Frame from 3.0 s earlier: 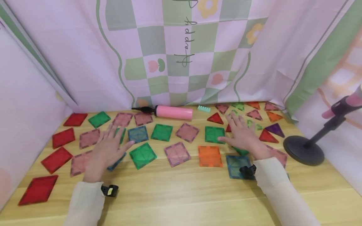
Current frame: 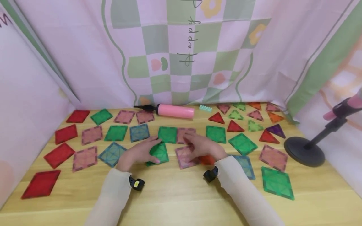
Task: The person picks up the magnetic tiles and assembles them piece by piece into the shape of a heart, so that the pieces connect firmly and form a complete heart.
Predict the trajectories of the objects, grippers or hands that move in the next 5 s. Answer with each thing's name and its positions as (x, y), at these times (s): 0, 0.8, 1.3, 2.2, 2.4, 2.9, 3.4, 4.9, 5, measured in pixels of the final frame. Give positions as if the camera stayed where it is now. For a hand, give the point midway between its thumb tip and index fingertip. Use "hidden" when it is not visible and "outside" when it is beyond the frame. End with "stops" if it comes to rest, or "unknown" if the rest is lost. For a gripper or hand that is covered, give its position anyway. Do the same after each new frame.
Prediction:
green square tile: (158, 154) (167, 153) stops
orange square tile: (208, 160) (208, 160) (208, 160) (206, 149) (208, 148) (189, 125) (181, 119) stops
left hand: (168, 149) (176, 150) (176, 150) (189, 154) (190, 154) (189, 153) (189, 153) (152, 129) (151, 130)
right hand: (191, 145) (189, 143) (199, 147) (210, 148) (212, 140) (195, 120) (186, 116) (195, 116) (195, 116)

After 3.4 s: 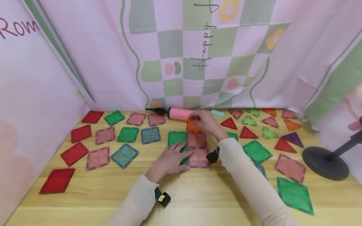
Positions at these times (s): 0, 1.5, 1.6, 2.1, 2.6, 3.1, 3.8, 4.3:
blue square tile: (150, 135) (154, 134) (154, 134) (156, 134) (156, 137) (169, 125) (178, 125) (176, 125)
left hand: (200, 159) (163, 132) (162, 133) (163, 134) (168, 129) (178, 122) (185, 122) (162, 126)
right hand: (198, 120) (206, 121) stops

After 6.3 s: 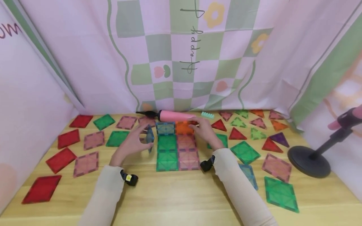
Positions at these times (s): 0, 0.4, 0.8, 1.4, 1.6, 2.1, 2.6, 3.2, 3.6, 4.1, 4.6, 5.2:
green square tile: (117, 139) (117, 139) (117, 139) (117, 139) (117, 139) (120, 138) (124, 137) (126, 133) (127, 139) (132, 151) (152, 155) (153, 155)
left hand: (159, 133) (163, 132) (163, 133) (157, 133) (146, 131) (132, 137) (134, 137) (137, 136) (136, 140) (139, 148) (160, 153) (163, 150)

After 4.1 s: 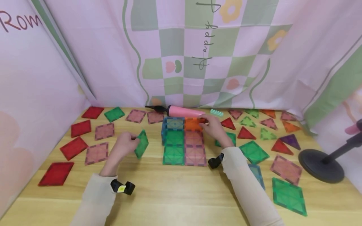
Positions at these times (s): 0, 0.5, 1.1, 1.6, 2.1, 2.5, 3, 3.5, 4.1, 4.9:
green square tile: (175, 137) (175, 137) (175, 137) (177, 136) (184, 137) (187, 139) stops
green square tile: (174, 155) (174, 155) (174, 155) (168, 151) (167, 144) (168, 139) stops
pink square tile: (194, 138) (194, 138) (194, 138) (195, 143) (193, 151) (187, 158) stops
pink square tile: (196, 155) (196, 155) (196, 155) (188, 161) (175, 161) (167, 158) stops
orange square tile: (194, 124) (193, 124) (194, 124) (198, 130) (203, 140) (199, 149) (199, 154) stops
blue square tile: (175, 124) (175, 124) (175, 124) (181, 123) (193, 125) (197, 131) stops
blue square tile: (164, 131) (164, 131) (164, 131) (168, 126) (180, 123) (187, 125) stops
green square tile: (141, 144) (161, 149) (162, 149) (159, 140) (165, 129) (170, 126) stops
pink square tile: (97, 153) (97, 153) (97, 153) (97, 153) (97, 153) (97, 153) (97, 153) (97, 153) (97, 153) (106, 153)
left hand: (147, 141) (168, 148) (171, 145) (166, 137) (170, 127) (177, 122) (178, 122) (161, 122) (121, 140) (122, 155)
right hand: (205, 121) (205, 121) (205, 122) (208, 130) (212, 147) (205, 158) (208, 128) (204, 128) stops

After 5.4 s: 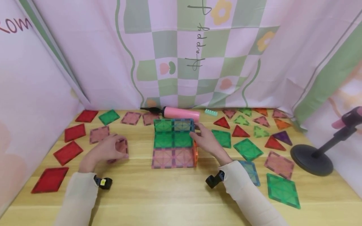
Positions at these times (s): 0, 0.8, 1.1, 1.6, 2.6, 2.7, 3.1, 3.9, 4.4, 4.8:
pink square tile: (120, 149) (151, 133) stops
pink square tile: (99, 134) (99, 134) (99, 134) (99, 134) (102, 138) (103, 139) (106, 141) (109, 144) (123, 143) (142, 149)
left hand: (135, 147) (160, 126) (159, 128) (159, 128) (127, 144) (128, 145) (125, 148) (122, 144) (136, 141) (154, 143)

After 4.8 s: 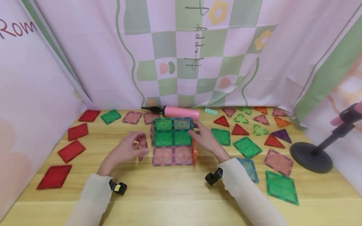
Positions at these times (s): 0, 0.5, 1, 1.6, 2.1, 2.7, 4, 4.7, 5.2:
green square tile: (182, 138) (182, 138) (182, 138) (184, 140) (184, 144) (189, 150) (189, 153) stops
green square tile: (163, 138) (163, 138) (163, 138) (166, 138) (168, 136) (184, 138) (188, 141) stops
pink square tile: (183, 155) (183, 155) (183, 155) (182, 157) (173, 159) (169, 155) stops
pink square tile: (163, 156) (163, 156) (163, 156) (162, 154) (156, 151) (166, 143) (169, 142) stops
orange square tile: (195, 151) (195, 151) (195, 151) (194, 153) (184, 159) (173, 164) (169, 164) stops
blue square tile: (193, 128) (193, 128) (193, 129) (196, 132) (196, 141) (195, 158) (193, 164) stops
blue square tile: (182, 124) (182, 124) (182, 124) (186, 125) (191, 131) (201, 144) (202, 147) stops
green square tile: (163, 124) (163, 124) (163, 124) (167, 124) (175, 124) (193, 129) (199, 132) stops
pink square tile: (152, 132) (152, 132) (152, 132) (156, 130) (160, 126) (181, 125) (188, 127) stops
pink square tile: (142, 146) (151, 149) (151, 149) (151, 147) (149, 139) (164, 129) (170, 128) stops
pink square tile: (151, 118) (151, 118) (151, 118) (151, 118) (151, 118) (151, 118) (150, 121) (149, 129) (150, 136)
left hand: (154, 141) (159, 144) (159, 142) (158, 141) (155, 135) (169, 124) (160, 131) (158, 130) (158, 140)

